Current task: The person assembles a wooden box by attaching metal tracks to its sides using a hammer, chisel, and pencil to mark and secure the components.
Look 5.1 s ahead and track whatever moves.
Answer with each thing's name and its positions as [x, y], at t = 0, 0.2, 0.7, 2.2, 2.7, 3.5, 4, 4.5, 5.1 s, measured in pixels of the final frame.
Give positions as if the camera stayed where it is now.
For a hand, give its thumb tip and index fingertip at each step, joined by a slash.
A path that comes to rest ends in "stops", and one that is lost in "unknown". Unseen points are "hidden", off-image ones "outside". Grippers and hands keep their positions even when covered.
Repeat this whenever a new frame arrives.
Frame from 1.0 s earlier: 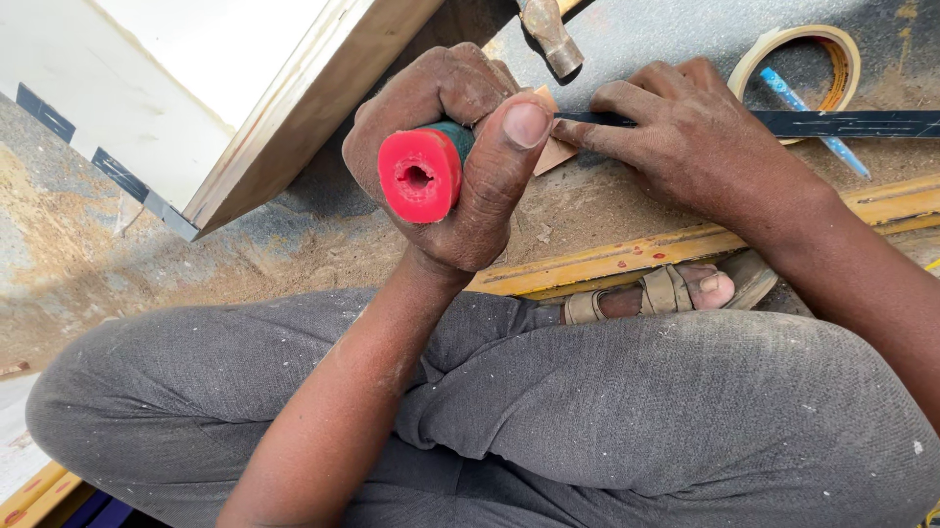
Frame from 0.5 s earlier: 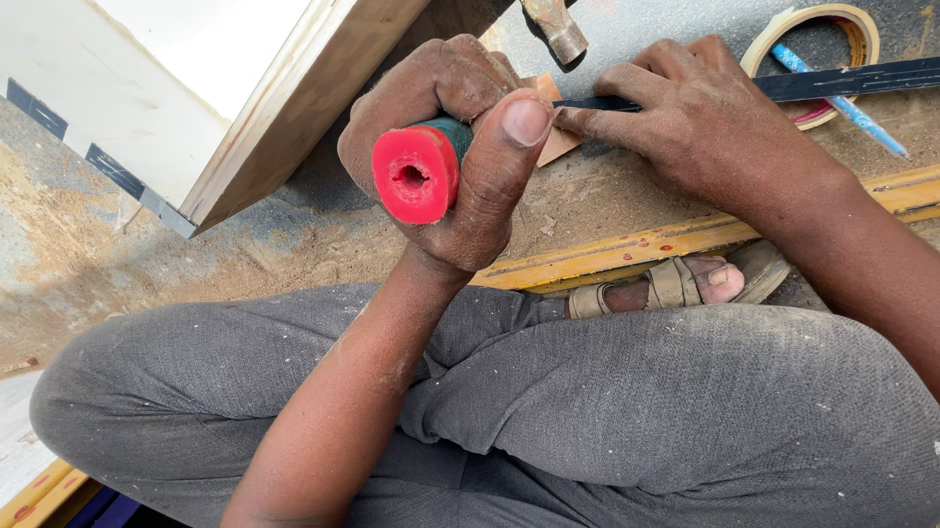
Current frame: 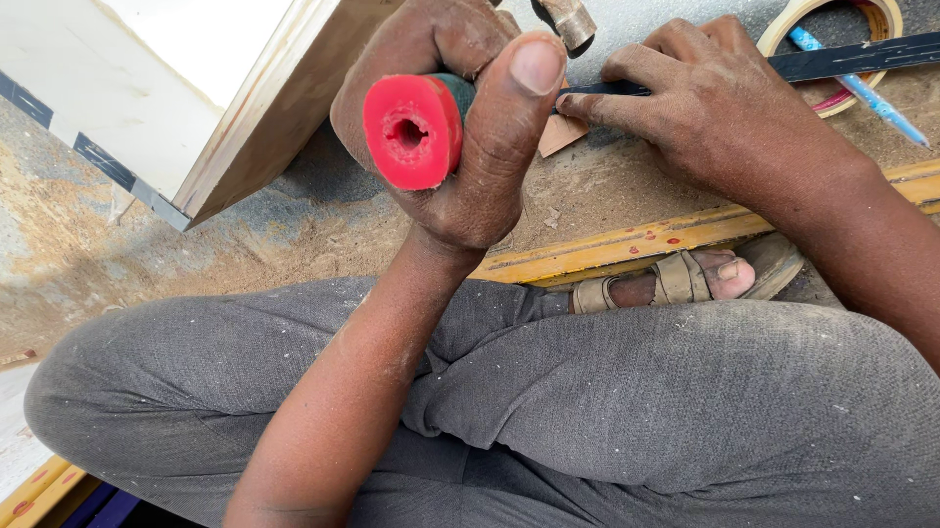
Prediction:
chisel with red and green handle: [444, 111] [465, 156] [470, 152] [490, 136] [481, 120] [395, 140] stops
wooden-handled hammer: [568, 18] [568, 18] [568, 18] hidden [786, 60] outside outside stops
long black edging strip: [815, 63] [816, 64] [820, 67] [884, 196] [884, 196] [884, 196] hidden hidden hidden
left hand: [530, 58]/[502, 108] [556, 102]/[517, 143] [564, 97]/[525, 130] [579, 36]/[529, 90] [560, 10]/[530, 57] [315, 142]/[307, 143] [380, 146]/[353, 145] [424, 199]/[422, 180] [475, 214]/[477, 194]
right hand: [632, 118]/[572, 106] [640, 118]/[588, 109] [638, 114]/[595, 110] unknown

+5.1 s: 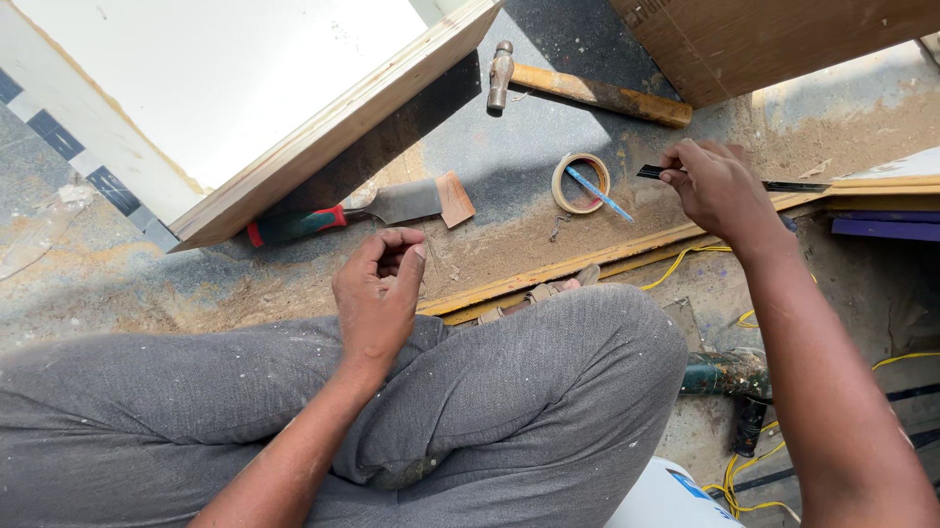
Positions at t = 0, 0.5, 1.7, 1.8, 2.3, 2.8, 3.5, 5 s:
long black edging strip: [734, 180] [419, 323] [113, 168] [73, 179] [122, 159] [290, 118] [297, 110] [302, 108]
left hand: [420, 248]/[420, 238] [413, 261]/[431, 254] [260, 210]/[176, 163] [242, 193]/[171, 166] [246, 178]/[191, 143] [231, 201]/[217, 192] [223, 190]/[215, 184] [267, 178]/[247, 172]
right hand: [659, 177]/[668, 164] [462, 269]/[451, 232] [256, 192]/[252, 172] [259, 193]/[253, 173] [270, 178]/[238, 140] [432, 21]/outside [430, 35]/outside [319, 149]/[298, 118]

